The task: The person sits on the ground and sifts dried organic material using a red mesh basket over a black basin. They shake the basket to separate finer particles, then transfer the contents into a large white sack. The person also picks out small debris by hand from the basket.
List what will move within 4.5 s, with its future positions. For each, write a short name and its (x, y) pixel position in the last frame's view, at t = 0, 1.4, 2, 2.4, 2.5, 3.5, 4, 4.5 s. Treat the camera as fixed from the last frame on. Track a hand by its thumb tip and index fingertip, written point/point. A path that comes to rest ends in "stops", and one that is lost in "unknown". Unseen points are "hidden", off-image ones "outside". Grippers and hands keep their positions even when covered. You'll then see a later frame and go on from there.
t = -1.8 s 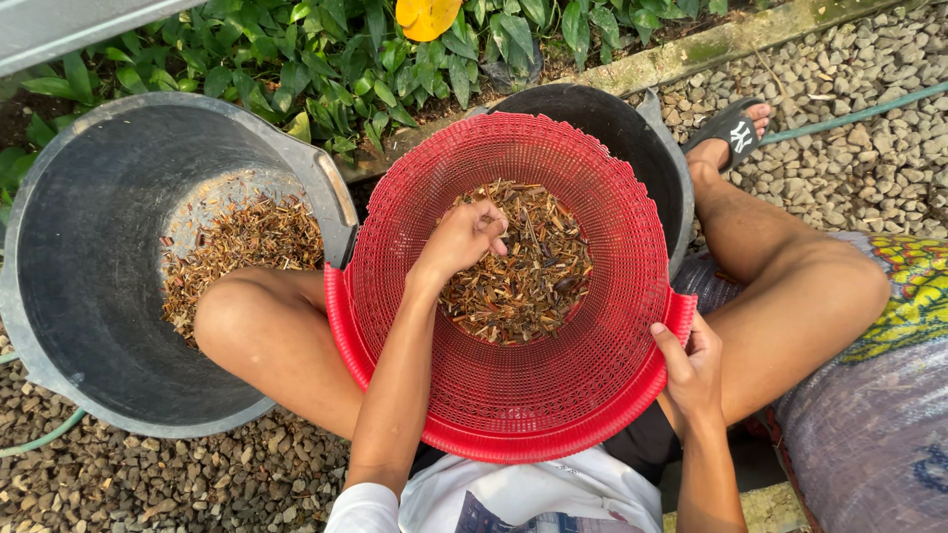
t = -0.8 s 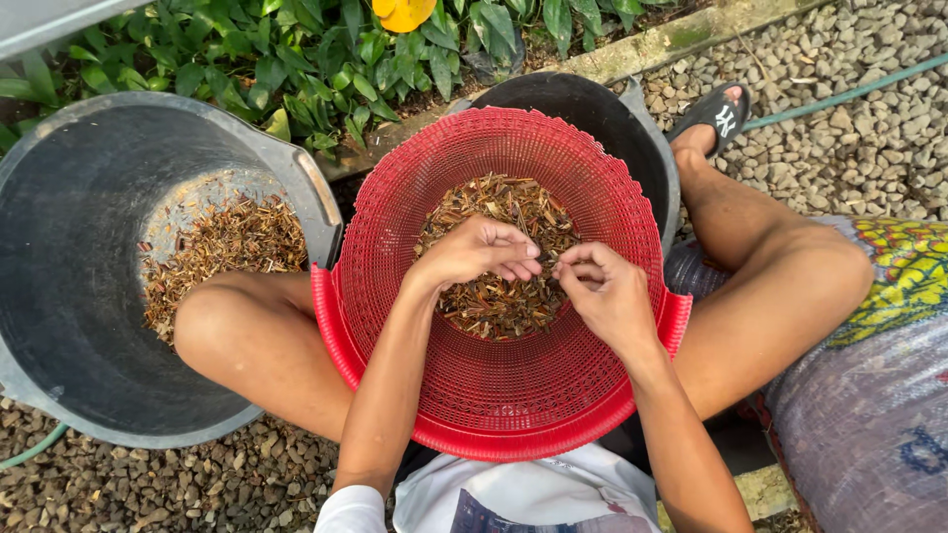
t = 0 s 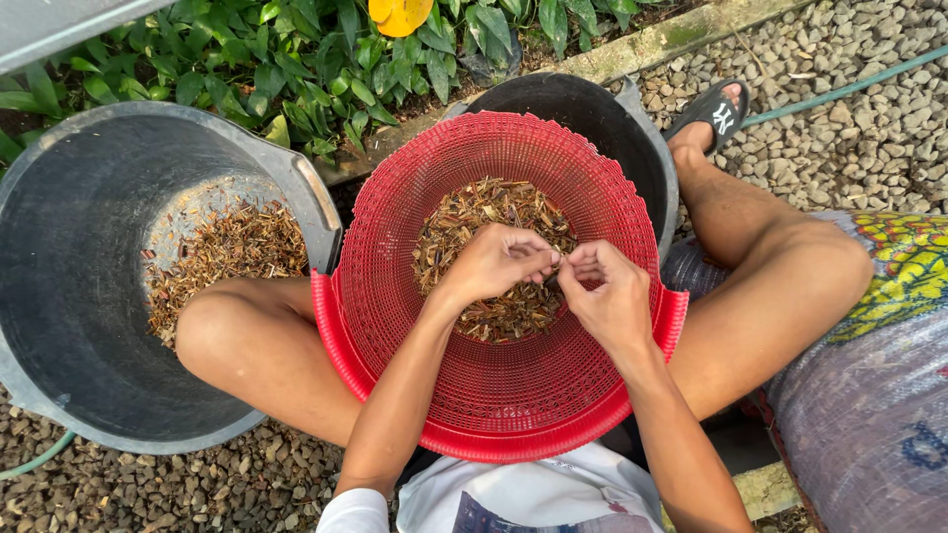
red mesh basket: (496, 284) (496, 284) (496, 284) (540, 248) (539, 248) (505, 268) stops
small dark piece of debris: hidden hidden hidden hidden hidden (581, 262) (580, 283) hidden
left hand: (549, 261)/(553, 261) (389, 155)/(394, 143) (491, 159)/(493, 160) (587, 217)/(591, 208) (596, 227)/(586, 216) (572, 257)/(582, 252) (578, 272)/(587, 271) (551, 250)/(560, 242)
right hand: (563, 263)/(572, 258) (530, 314)/(528, 308) (521, 370)/(525, 349) (513, 399)/(520, 387) (511, 398)/(521, 390) (595, 291)/(608, 266) (592, 288)/(591, 281) (549, 323)/(549, 304)

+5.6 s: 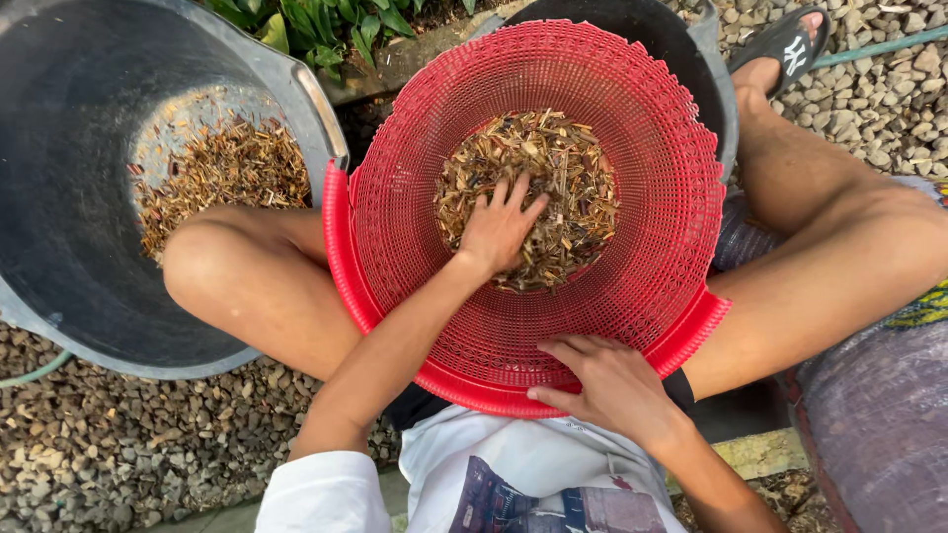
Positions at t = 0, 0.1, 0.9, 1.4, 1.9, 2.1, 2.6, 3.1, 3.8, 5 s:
left hand: (515, 241)/(541, 187) (501, 212)/(526, 174) (480, 204)/(485, 169) (498, 152)/(496, 125) (506, 150)/(505, 138) (504, 147)/(501, 126) (487, 209)/(503, 209) (508, 162)/(520, 164) (568, 273)/(602, 255) (547, 186)/(521, 110)
right hand: (534, 393)/(545, 340) (534, 397)/(544, 343) (534, 378)/(541, 333) (536, 375)/(542, 331) stops

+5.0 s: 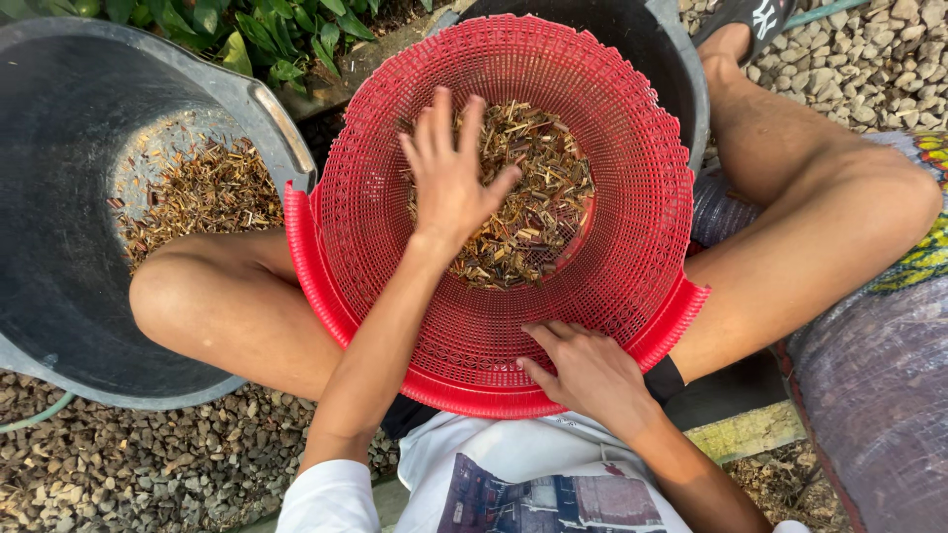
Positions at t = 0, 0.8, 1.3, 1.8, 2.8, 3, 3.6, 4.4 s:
left hand: (513, 176)/(477, 101) (527, 204)/(475, 126) (511, 207)/(530, 183) (487, 154)/(487, 161) (455, 136)/(484, 139) (461, 143)/(481, 139) (458, 155)/(473, 154) (441, 217)/(442, 199)

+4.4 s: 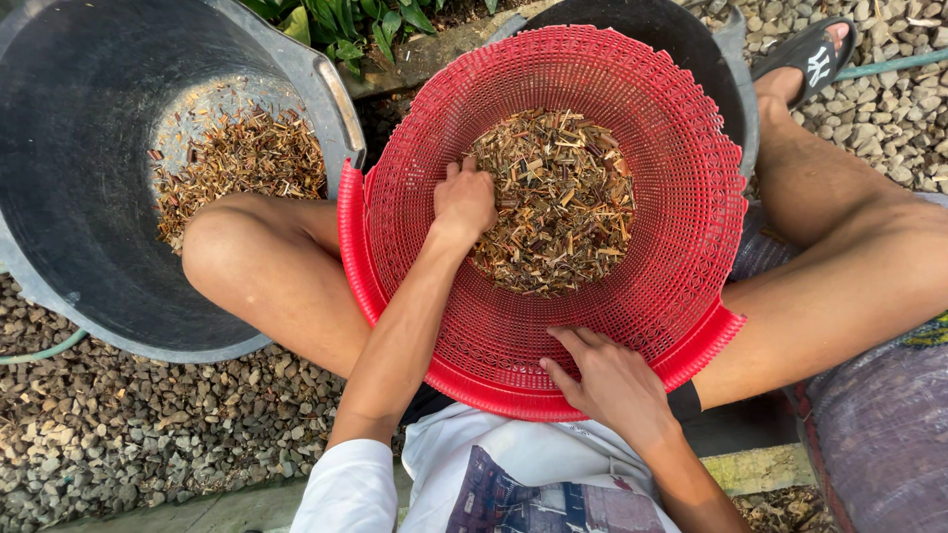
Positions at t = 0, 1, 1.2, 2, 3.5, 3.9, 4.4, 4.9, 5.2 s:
red mesh basket: (542, 222) (541, 224) (541, 224) (541, 224) (543, 219) (558, 220) (571, 182) (557, 197) (559, 191)
left hand: (474, 213)/(477, 196) (497, 167)/(512, 160) (501, 161)/(507, 152) (538, 176)/(522, 138) (510, 175)/(512, 128) (407, 214)/(356, 177) (363, 217)/(386, 204) (358, 212)/(385, 225) (371, 214)/(404, 203)
right hand: (547, 364)/(553, 323) (548, 362)/(555, 322) (549, 363)/(555, 321) (550, 362)/(555, 321) (635, 314)/(660, 292) (707, 285)/(722, 259) (727, 258)/(735, 257) (784, 274)/(759, 234) (782, 261)/(753, 228)

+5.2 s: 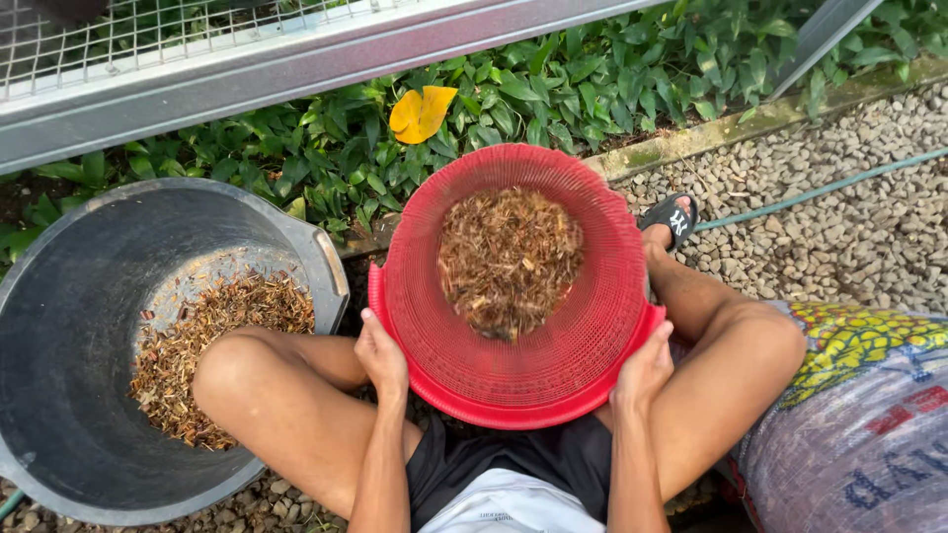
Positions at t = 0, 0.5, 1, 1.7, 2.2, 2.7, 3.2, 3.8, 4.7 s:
left hand: (368, 312)/(393, 305) (365, 310)/(396, 308) (364, 305)/(393, 319) (367, 311)/(394, 324) (374, 308)/(397, 308) (363, 311)/(390, 321) (355, 311)/(384, 332) (363, 309)/(391, 329) (365, 308)/(389, 324)

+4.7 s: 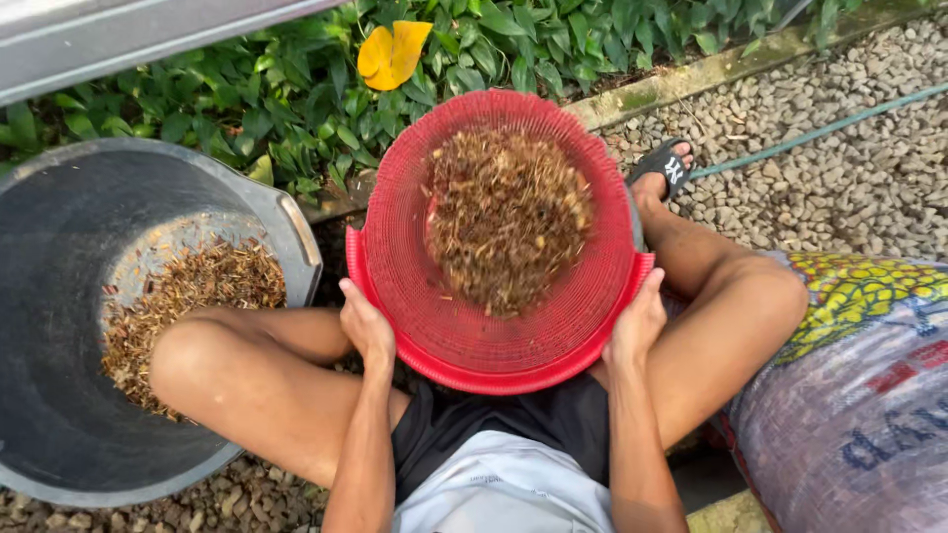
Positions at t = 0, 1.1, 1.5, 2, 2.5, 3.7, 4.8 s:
red mesh basket: (498, 241) (502, 251) (505, 257) (502, 250) (508, 250) (527, 194) (498, 278)
left hand: (341, 288)/(369, 302) (348, 291)/(373, 299) (348, 293)/(375, 304) (346, 297)/(376, 303) (355, 299)/(385, 310) (424, 301)/(407, 299) (324, 329)/(348, 314)
right hand: (664, 294)/(632, 276) (678, 300)/(648, 280) (682, 304)/(649, 284) (680, 299)/(641, 278) (679, 300)/(637, 285) (638, 269)/(652, 231) (680, 268)/(646, 268)

